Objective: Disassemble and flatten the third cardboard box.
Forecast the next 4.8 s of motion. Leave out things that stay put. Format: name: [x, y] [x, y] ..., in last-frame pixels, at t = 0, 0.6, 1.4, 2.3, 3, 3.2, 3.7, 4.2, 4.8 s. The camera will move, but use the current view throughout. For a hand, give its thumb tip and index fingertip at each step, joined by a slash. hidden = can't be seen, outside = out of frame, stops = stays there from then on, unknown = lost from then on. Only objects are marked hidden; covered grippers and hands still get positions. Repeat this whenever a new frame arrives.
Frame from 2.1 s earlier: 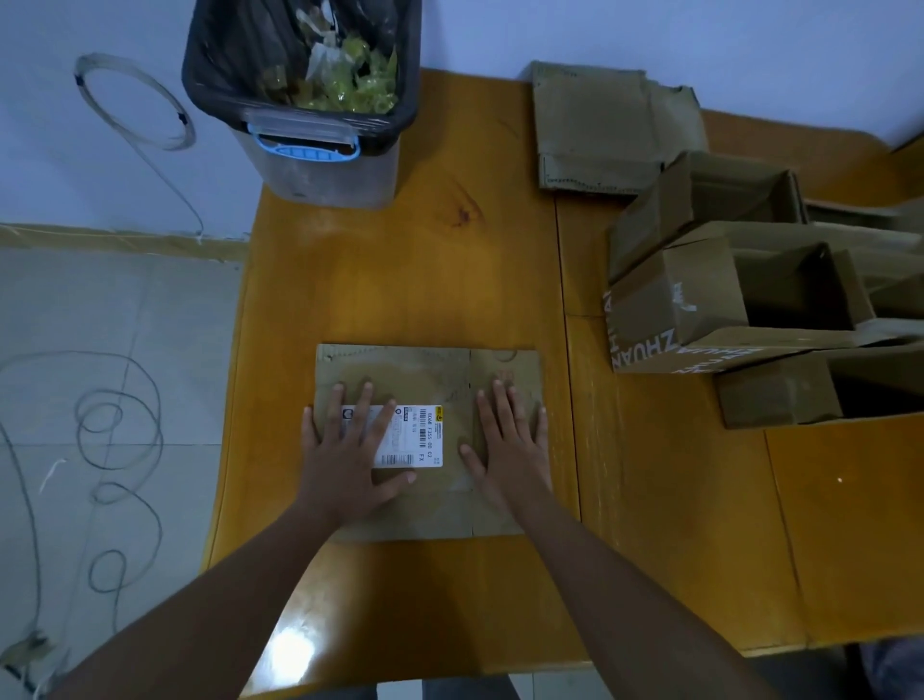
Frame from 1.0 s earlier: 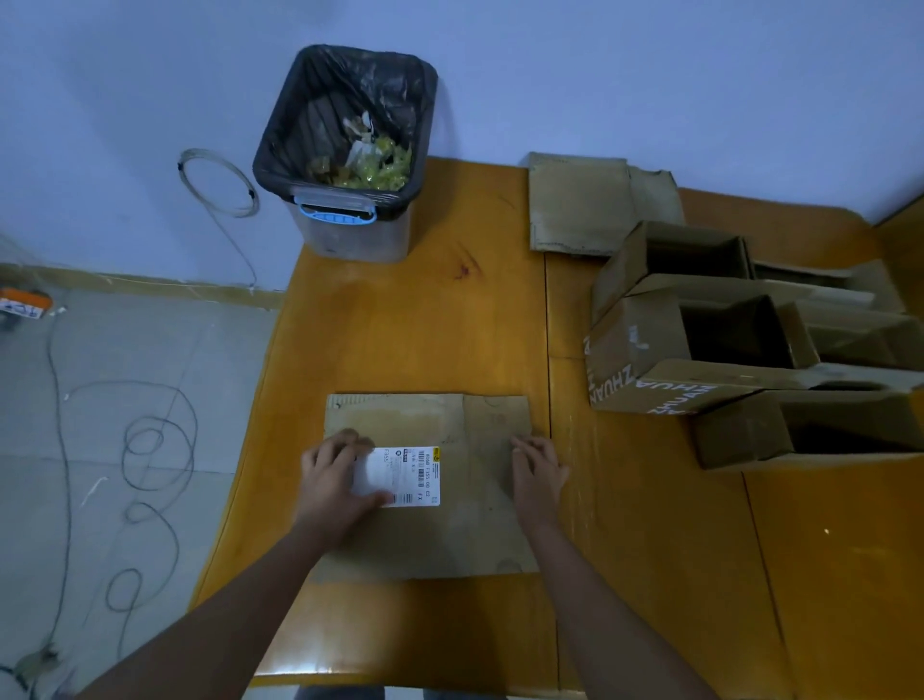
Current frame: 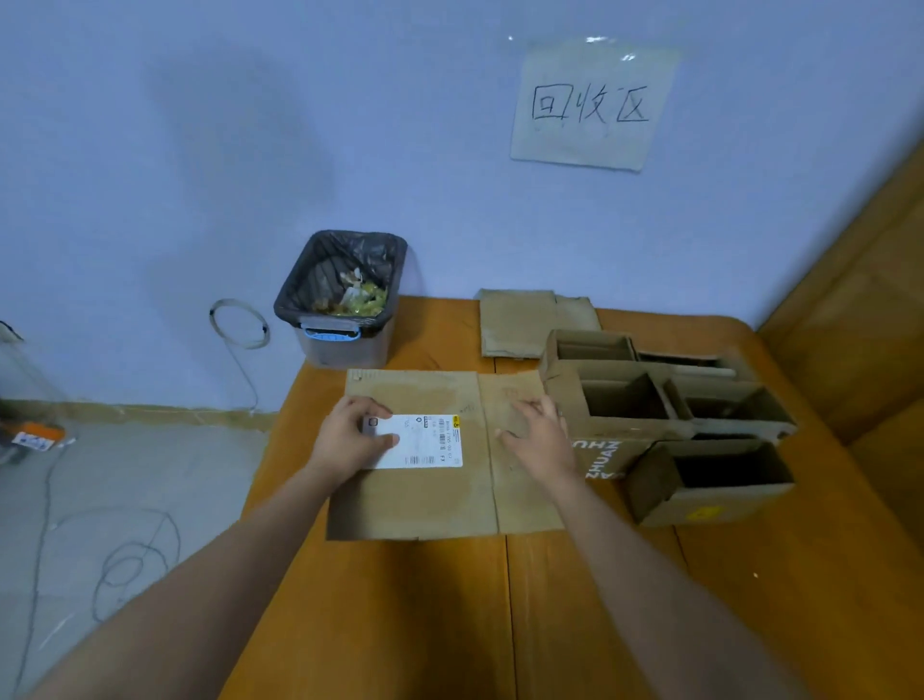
flattened cardboard box with white label: [448, 453] [546, 337] [845, 273] [631, 192] [559, 303] [551, 316] [553, 312] [528, 324] [528, 324]
left hand: [396, 441]/[389, 420] [468, 289]/[456, 274] [720, 226]/[704, 211] [581, 174]/[564, 164] [541, 301]/[520, 280] [533, 318]/[516, 295] [532, 313]/[515, 299] [597, 335]/[581, 302] [574, 371]/[581, 331]
right hand: [495, 427]/[512, 396] [621, 314]/[642, 285] [911, 238]/[889, 201] [665, 181]/[672, 164] [578, 305]/[587, 286] [574, 319]/[578, 305] [586, 310]/[582, 301] [590, 318]/[590, 300] [609, 372]/[600, 323]

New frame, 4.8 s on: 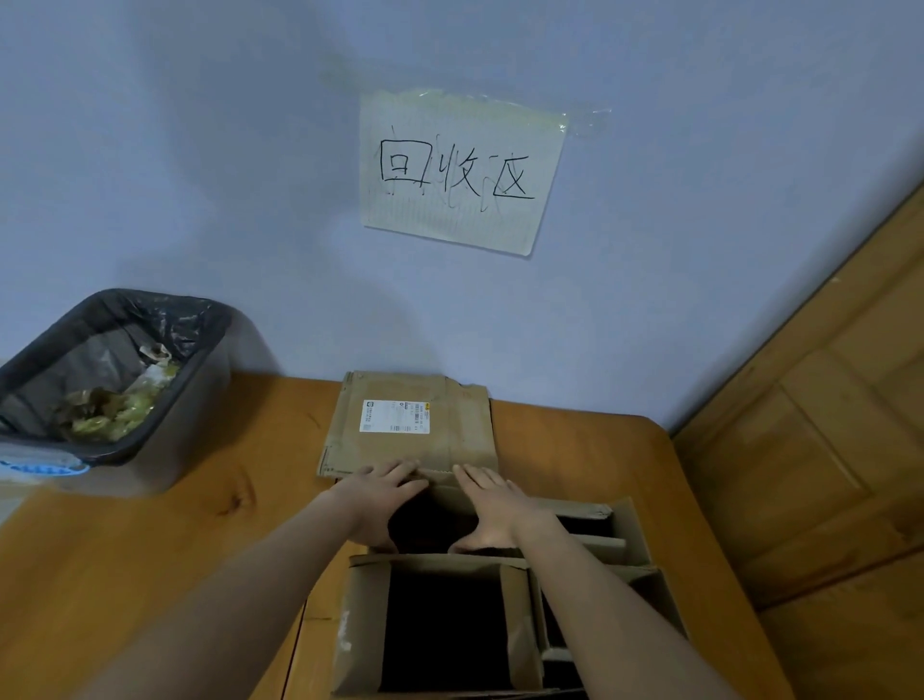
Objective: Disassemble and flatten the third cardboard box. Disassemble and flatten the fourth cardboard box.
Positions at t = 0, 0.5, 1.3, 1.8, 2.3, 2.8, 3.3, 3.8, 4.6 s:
small brown cardboard box: [435, 520] [434, 513] [418, 478] [313, 660] outside outside outside outside outside
left hand: [403, 542]/[428, 471] [401, 526]/[434, 449] [378, 498]/[415, 386] outside/[292, 547] outside outside outside outside outside
right hand: [449, 548]/[456, 460] [452, 533]/[452, 451] [439, 514]/[459, 392] outside/[367, 555] outside outside outside outside outside

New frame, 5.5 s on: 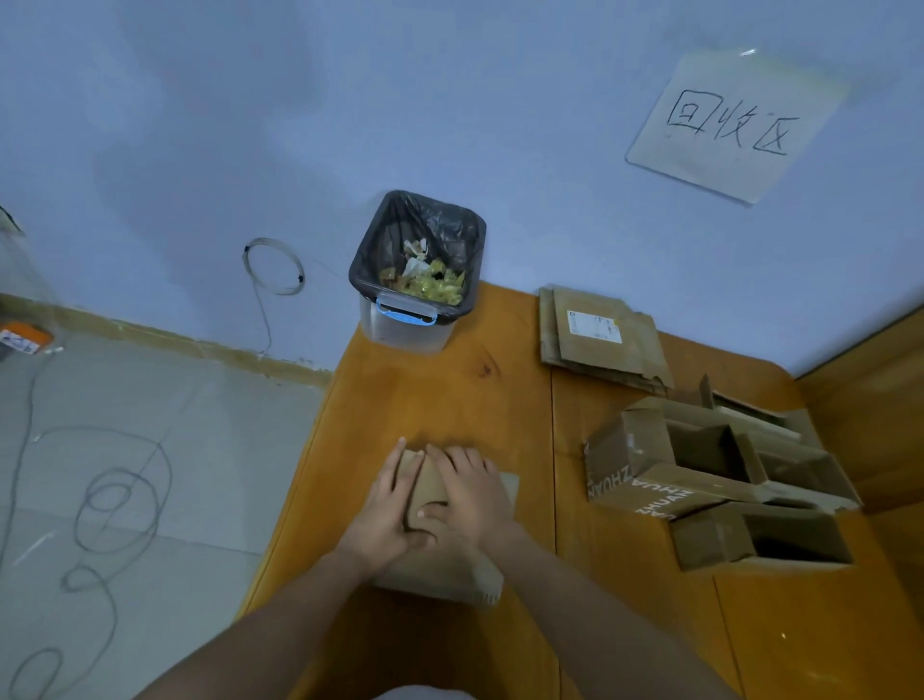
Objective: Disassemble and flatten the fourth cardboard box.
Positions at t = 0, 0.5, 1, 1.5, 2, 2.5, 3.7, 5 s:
small brown cardboard box: [445, 531] [395, 446] [438, 466] [452, 474] [446, 475] [446, 476] [451, 477] [516, 569]
left hand: [438, 537]/[419, 447] [416, 451]/[448, 400] [432, 504]/[469, 486] [484, 517]/[458, 440] [480, 517]/[458, 439] [481, 521]/[456, 440] [479, 522]/[474, 439] [538, 539]/[531, 461]
right hand: [413, 506]/[429, 442] [414, 454]/[452, 414] [467, 506]/[479, 454] [513, 507]/[498, 485] [491, 503]/[477, 468] [493, 501]/[485, 484] [509, 493]/[514, 493] [532, 485]/[526, 488]

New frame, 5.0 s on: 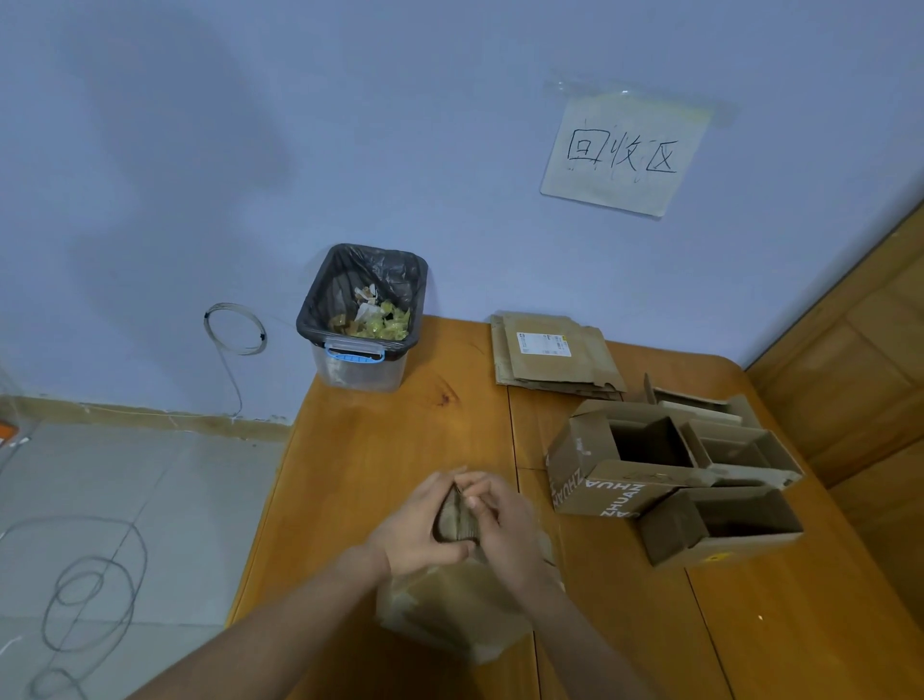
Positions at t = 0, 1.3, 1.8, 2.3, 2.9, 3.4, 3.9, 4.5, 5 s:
small brown cardboard box: [462, 577] [436, 558] [431, 548] stops
strip of yellowish packing tape: hidden hidden [415, 527] [415, 527] [415, 527] [415, 527] [444, 536] [429, 526] [435, 518]
left hand: [479, 544]/[472, 473] [411, 585]/[403, 502] [406, 571]/[405, 493] [409, 576]/[410, 495] [406, 577]/[411, 497] [405, 575]/[409, 495] [405, 575]/[409, 494] [405, 568]/[402, 492] [403, 570]/[409, 487]
right hand: [471, 494]/[463, 497] [406, 538]/[409, 541] [448, 539]/[453, 539] [428, 501]/[419, 485] [437, 562]/[421, 514] [516, 554]/[456, 518] [450, 560]/[450, 535] [442, 529]/[429, 497] [436, 503]/[433, 499]

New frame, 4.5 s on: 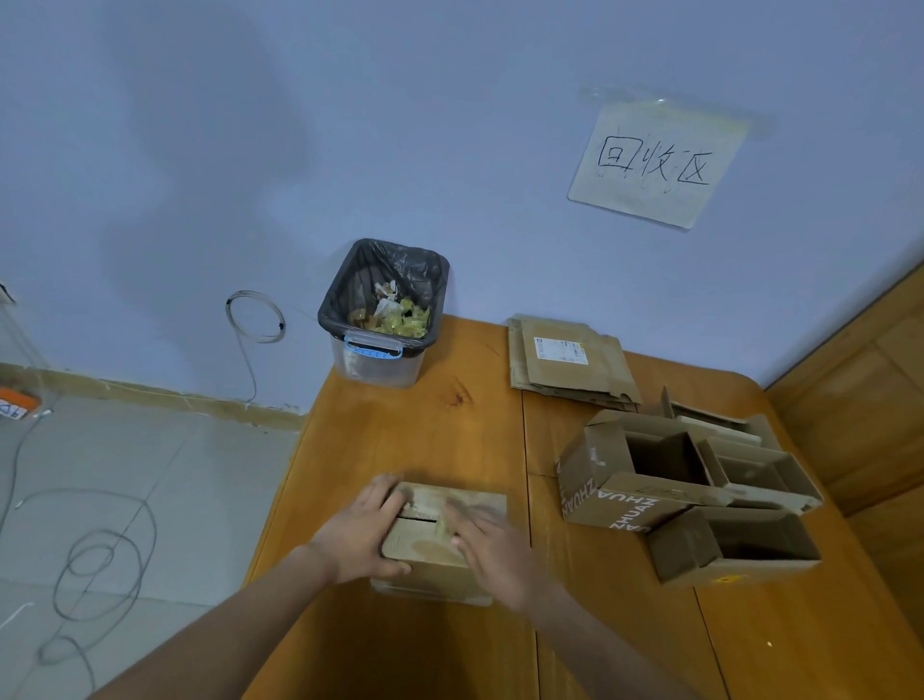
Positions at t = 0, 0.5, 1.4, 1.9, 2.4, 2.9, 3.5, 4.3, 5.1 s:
strip of yellowish packing tape: [446, 527] [452, 519] [444, 520] [433, 512] [426, 517] [466, 532] hidden hidden [541, 543]
left hand: [413, 566]/[414, 489] [412, 567]/[421, 485] [407, 562]/[417, 477] [410, 557]/[417, 472] [409, 558]/[417, 474] [409, 559]/[416, 477] [404, 559]/[416, 477] [455, 571]/[458, 474] [483, 579]/[471, 479]
right hand: [454, 530]/[441, 496] [449, 503]/[446, 499] [450, 550]/[436, 539] [456, 504]/[436, 506] [428, 509]/[429, 505] [487, 564]/[466, 538] [429, 567]/[409, 515] [489, 577]/[475, 515] [513, 530]/[507, 531]

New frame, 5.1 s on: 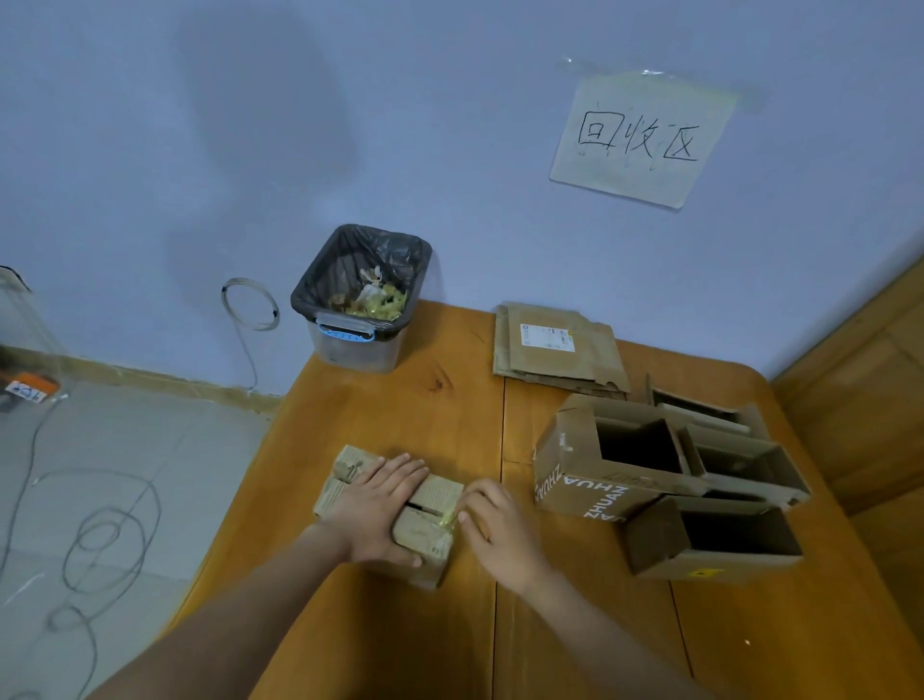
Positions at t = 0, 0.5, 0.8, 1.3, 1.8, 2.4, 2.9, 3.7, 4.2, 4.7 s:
small brown cardboard box: [393, 517] [377, 507] [375, 503] [372, 499] [371, 500] [371, 501] [373, 479] [358, 384] stops
strip of yellowish packing tape: [450, 517] [437, 510] [429, 506] [439, 502] [438, 504] [438, 475] [438, 451] [396, 298] [381, 300] [375, 299]
left hand: [428, 559]/[427, 460] [416, 543]/[415, 450] [411, 540]/[414, 448] [408, 531]/[406, 441] [409, 530]/[407, 441] [412, 533]/[409, 443] [415, 509]/[408, 421] [396, 405]/[386, 344] stops
right hand: [459, 511]/[455, 512] [415, 530]/[399, 481] [420, 541]/[422, 489] [441, 542]/[450, 495] [413, 538]/[446, 487] [474, 512]/[468, 465] [427, 457]/[441, 451] [399, 302]/[397, 289] [382, 301]/[381, 302] [385, 295]/[375, 280]

